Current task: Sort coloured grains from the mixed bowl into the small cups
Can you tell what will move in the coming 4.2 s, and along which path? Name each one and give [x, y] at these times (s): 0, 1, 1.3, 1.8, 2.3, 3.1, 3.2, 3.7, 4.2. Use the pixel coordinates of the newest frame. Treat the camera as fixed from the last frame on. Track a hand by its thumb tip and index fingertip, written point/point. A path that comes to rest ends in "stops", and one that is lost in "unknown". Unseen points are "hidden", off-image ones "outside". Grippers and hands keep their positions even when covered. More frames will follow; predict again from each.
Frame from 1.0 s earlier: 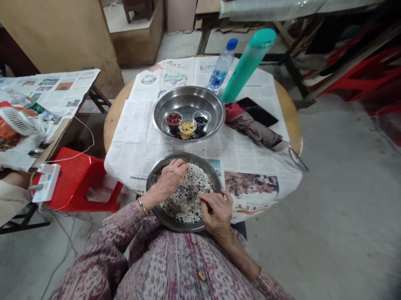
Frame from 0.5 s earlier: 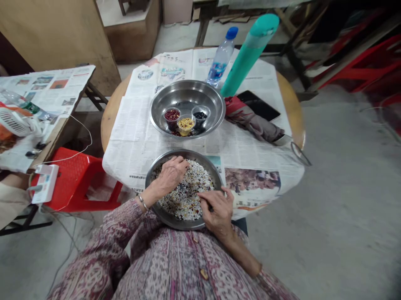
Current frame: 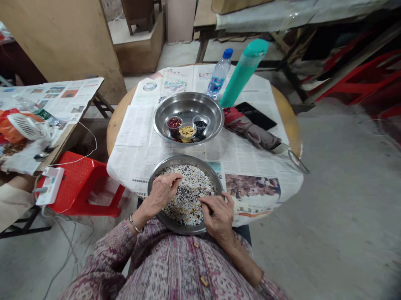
left hand: [180, 180]/[184, 179] [175, 119]/[179, 117] [172, 147]/[173, 147] [165, 182]/[168, 182] [176, 190]/[180, 192] [163, 200]/[170, 198] stops
right hand: [204, 202]/[198, 201] [205, 202]/[199, 201] [205, 202]/[199, 201] [205, 203]/[199, 203] [205, 203]/[199, 204] [182, 201]/[181, 202] [182, 196]/[181, 195] [171, 188]/[171, 190] [173, 186]/[172, 187]

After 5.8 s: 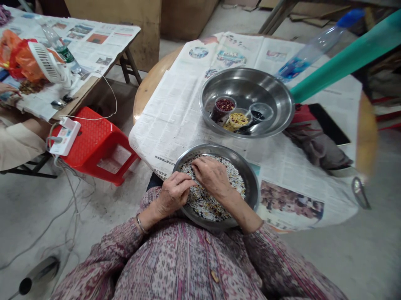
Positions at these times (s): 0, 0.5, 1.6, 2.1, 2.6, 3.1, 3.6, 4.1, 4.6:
left hand: [190, 184]/[196, 186] [190, 184]/[196, 186] [189, 184]/[197, 186] [190, 184]/[197, 186] [189, 184]/[196, 186] [192, 184]/[199, 184] [211, 180]/[216, 179] [214, 182]/[217, 181] [210, 180]/[214, 181]
right hand: [195, 165]/[193, 168] [194, 166]/[191, 168] [194, 164]/[193, 166] [197, 162]/[193, 163] [193, 167]/[183, 164] [199, 171]/[198, 175] [213, 179]/[206, 179] [216, 183]/[210, 182] [213, 182]/[207, 182]

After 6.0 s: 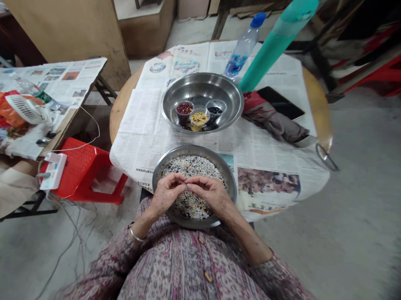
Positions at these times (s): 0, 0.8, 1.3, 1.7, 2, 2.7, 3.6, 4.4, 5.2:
left hand: [189, 186]/[187, 182] [189, 185]/[187, 182] [186, 180]/[183, 177] [187, 182]/[185, 180] [187, 186]/[186, 192] [185, 182]/[186, 178] [184, 185]/[182, 184] [182, 184]/[180, 181] [186, 185]/[184, 185]
right hand: [187, 186]/[185, 185] [188, 183]/[189, 185] [188, 183]/[187, 181] [190, 182]/[189, 183] [191, 181]/[189, 181] [195, 182]/[195, 182] [203, 130]/[202, 131] [203, 150]/[200, 149] [210, 195]/[204, 191]

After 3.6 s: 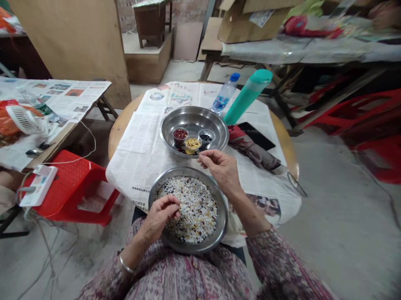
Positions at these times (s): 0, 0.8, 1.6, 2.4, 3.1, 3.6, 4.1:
left hand: [181, 206]/[180, 205] [180, 205]/[177, 202] [184, 207]/[181, 206] [179, 210]/[178, 215] [188, 205]/[194, 207] [203, 222]/[207, 211] [197, 202]/[198, 199]
right hand: [199, 156]/[198, 156] [199, 173]/[196, 172] [205, 218]/[199, 213] [204, 204]/[199, 200] [213, 208]/[209, 205] stops

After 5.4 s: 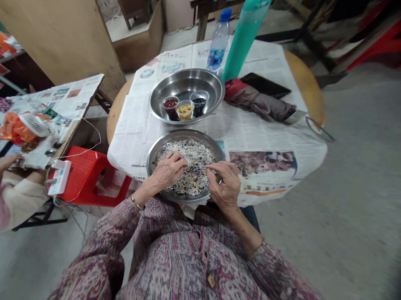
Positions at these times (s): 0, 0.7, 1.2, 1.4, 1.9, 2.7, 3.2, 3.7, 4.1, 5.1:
left hand: [186, 166]/[187, 167] [185, 167]/[187, 167] [186, 166]/[186, 167] [186, 166]/[186, 167] [183, 172]/[183, 170] [194, 164]/[196, 166] [189, 164]/[190, 165] [178, 149]/[183, 149] [170, 105]/[175, 105] [150, 160]/[155, 157]
right hand: [209, 170]/[205, 169] [208, 170]/[205, 169] [208, 170]/[205, 169] [209, 170]/[205, 169] [209, 170]/[205, 169] [209, 170]/[205, 169] [208, 170]/[204, 169] [207, 171]/[204, 169] [207, 170]/[204, 169] [171, 189]/[167, 188]

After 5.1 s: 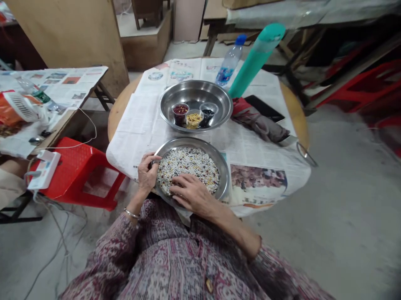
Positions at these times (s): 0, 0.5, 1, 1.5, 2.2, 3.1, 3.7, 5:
left hand: [155, 162]/[160, 160] [155, 163]/[160, 162] [154, 163]/[160, 162] [173, 177]/[172, 164] [180, 168]/[184, 171] [180, 167]/[186, 167] [185, 171]/[188, 170] [184, 167]/[186, 169]
right hand: [174, 195]/[171, 193] [184, 158]/[183, 154] [190, 194]/[186, 191] [194, 164]/[191, 158] [196, 167]/[192, 169] [195, 173]/[190, 174] [199, 173]/[190, 170] [201, 164]/[197, 163]

